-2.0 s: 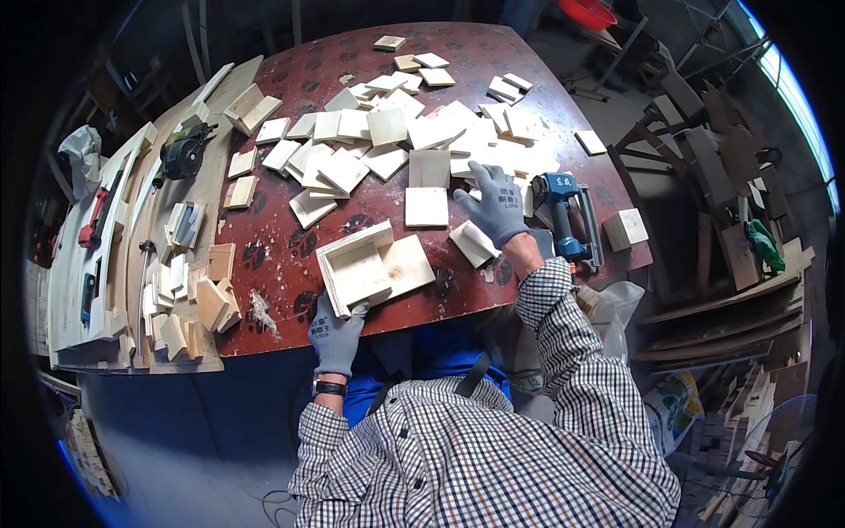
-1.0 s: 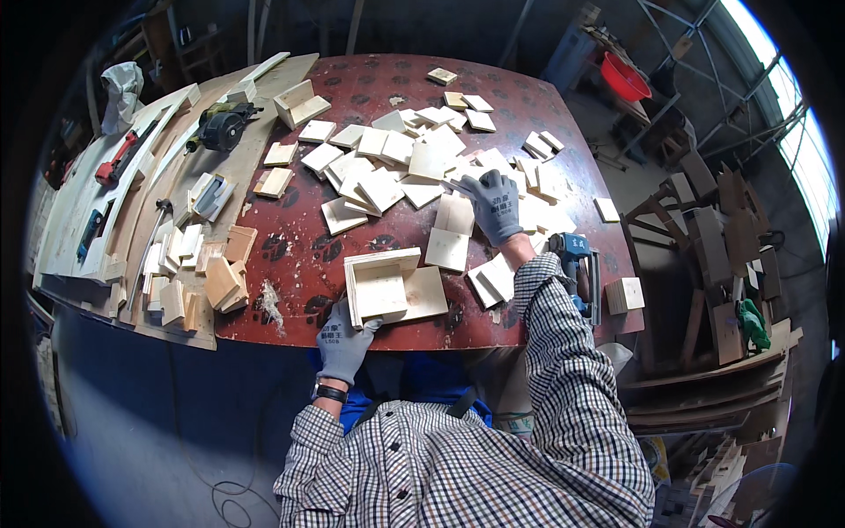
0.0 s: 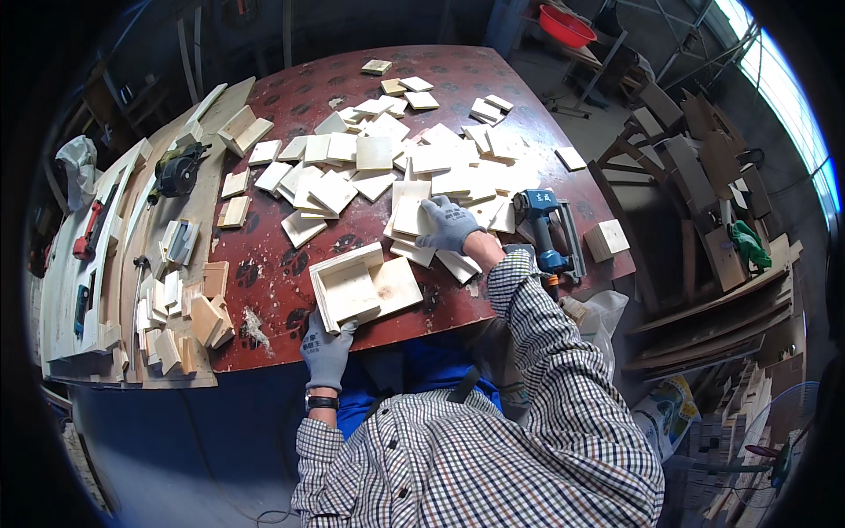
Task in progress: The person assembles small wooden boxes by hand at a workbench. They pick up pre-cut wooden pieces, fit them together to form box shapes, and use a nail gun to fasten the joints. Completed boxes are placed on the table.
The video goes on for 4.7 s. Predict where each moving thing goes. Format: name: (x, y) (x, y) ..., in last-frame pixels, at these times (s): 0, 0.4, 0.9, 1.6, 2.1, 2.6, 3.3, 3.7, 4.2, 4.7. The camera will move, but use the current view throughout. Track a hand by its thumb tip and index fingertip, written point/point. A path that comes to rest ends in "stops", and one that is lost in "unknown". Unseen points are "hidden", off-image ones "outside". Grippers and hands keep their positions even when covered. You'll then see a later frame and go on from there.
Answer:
plain square wooden piece: (413, 215) (415, 212) (364, 295) (355, 293) (354, 294) (352, 293) (364, 284) (355, 296) stops
right hand: (420, 245)/(426, 204) (422, 241)/(434, 196) (384, 318)/(374, 272) (374, 318)/(381, 277) (382, 317)/(378, 276) (374, 319)/(378, 278) (394, 299)/(388, 283) (386, 312)/(370, 299) (376, 312)/(384, 271) (373, 317)/(380, 272)

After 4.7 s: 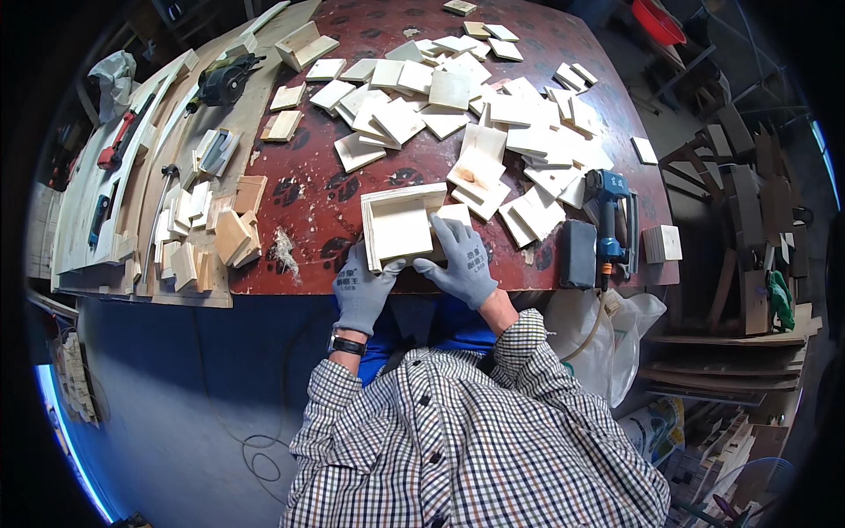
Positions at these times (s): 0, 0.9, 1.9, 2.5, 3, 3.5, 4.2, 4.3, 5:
partly assembled wooden box: (400, 226) (401, 226) (403, 225) (406, 224) (415, 219) (417, 213) stops
plain square wooden piece: (401, 232) (404, 232) (404, 232) (407, 232) (419, 227) (425, 221) (417, 222) stops
left hand: (403, 260)/(375, 246) (403, 259)/(375, 243) (407, 260)/(375, 241) (408, 259)/(379, 241) (409, 255)/(383, 242) (413, 249)/(390, 237) (410, 253)/(390, 231) (410, 252)/(389, 232) (413, 248)/(394, 226)
right hand: (418, 262)/(435, 215) (423, 256)/(434, 217) (423, 256)/(435, 217) (426, 256)/(437, 215) (439, 251)/(442, 213) (443, 242)/(450, 208) (422, 247)/(430, 206) (422, 246)/(429, 205) (423, 238)/(432, 199)

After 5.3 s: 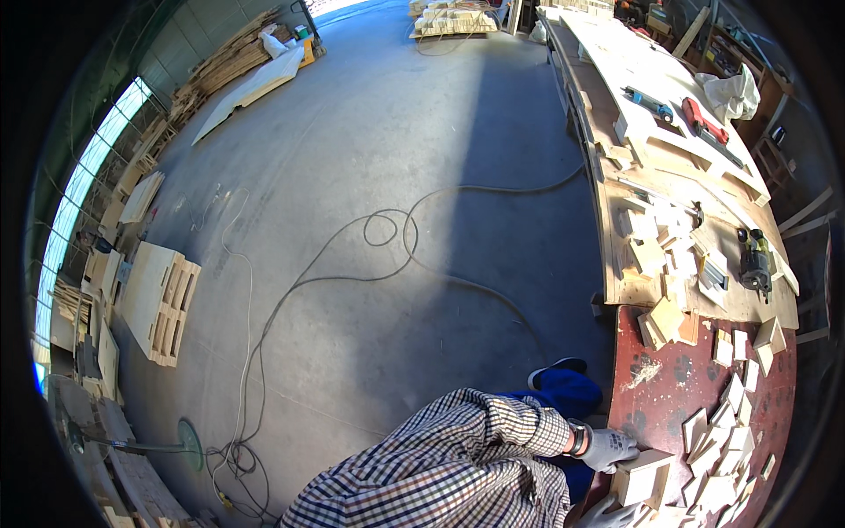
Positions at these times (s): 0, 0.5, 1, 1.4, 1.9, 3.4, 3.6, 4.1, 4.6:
partly assembled wooden box: (643, 478) (642, 478) (644, 477) (649, 460) (643, 472) (636, 484) (639, 477) (632, 466) (637, 456)
left hand: (611, 473)/(630, 457) (611, 473)/(631, 456) (611, 473)/(630, 455) (614, 476)/(631, 459) (604, 472)/(634, 451) (601, 480)/(631, 459) (603, 477)/(628, 448) (608, 466)/(622, 442) (610, 460)/(624, 434)
right hand: (623, 487)/(650, 494) (623, 489)/(649, 496) (622, 486)/(649, 493) (616, 486)/(643, 495) (619, 492)/(646, 500) (616, 497)/(645, 503) (608, 497)/(637, 503) (605, 484)/(636, 494) (604, 479)/(639, 490)

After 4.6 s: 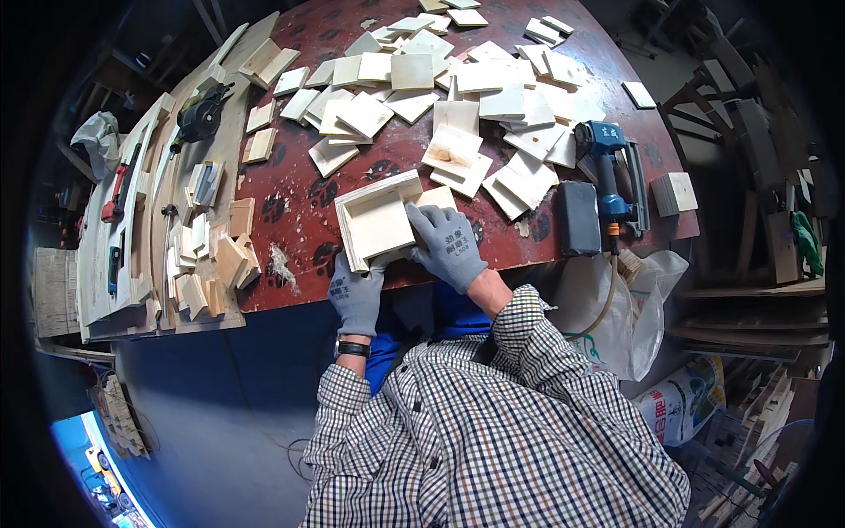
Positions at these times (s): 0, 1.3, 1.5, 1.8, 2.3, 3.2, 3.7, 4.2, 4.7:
partly assembled wooden box: (378, 219) (392, 218) stops
square wooden piece with a brown knot: (452, 152) (452, 152) (452, 152) (452, 152) (450, 148) (457, 165) (457, 165) (469, 155) (459, 165)
pale square wooden piece: (465, 177) (465, 177) (454, 181) (446, 177) (467, 154) hidden hidden (483, 145) (470, 159)
right hand: (412, 251)/(411, 203) (462, 166)/(470, 128) (455, 168)/(466, 125) (454, 173)/(468, 138) (457, 177)/(481, 125) (463, 194)/(475, 147) (471, 193)/(476, 147) (496, 166)/(488, 151) (477, 186)/(487, 161)

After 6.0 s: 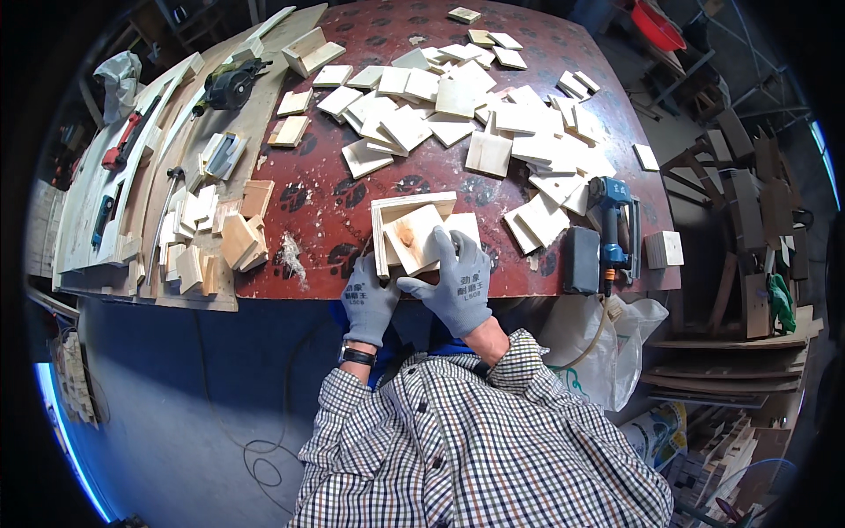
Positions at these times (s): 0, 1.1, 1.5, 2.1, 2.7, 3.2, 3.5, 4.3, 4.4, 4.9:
square wooden piece with a brown knot: (416, 239) (409, 232) (405, 233) (415, 224) (481, 182) stops
right hand: (407, 281)/(441, 231) (428, 263)/(444, 223) (427, 264)/(431, 228) (440, 246)/(443, 221) (486, 203)/(490, 196) (550, 200)/(566, 190) (569, 214)/(585, 204) (535, 224)/(550, 209) stops

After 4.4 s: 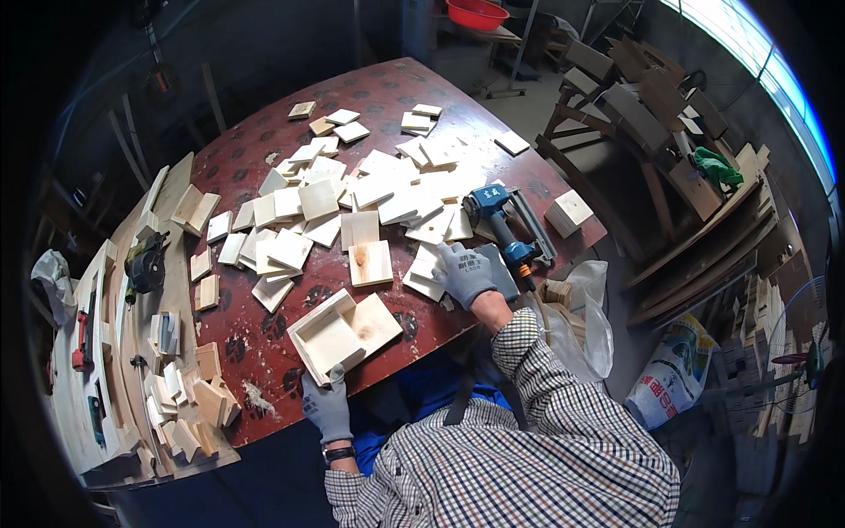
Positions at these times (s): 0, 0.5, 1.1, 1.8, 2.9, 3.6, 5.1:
partly assembled wooden box: (326, 337) (330, 338) (335, 337) (340, 328) (344, 327) (342, 330) (329, 339)
left hand: (338, 364)/(316, 370) (344, 365)/(323, 370) (346, 364)/(328, 370) (350, 357)/(329, 362) (352, 357)/(334, 360) (351, 359)/(331, 362) (344, 368)/(321, 370)
right hand: (436, 269)/(443, 250) (440, 273)/(446, 249) (442, 270)/(448, 245) (449, 262)/(451, 235) (453, 260)/(454, 237) (452, 263)/(454, 238) (439, 274)/(442, 255)

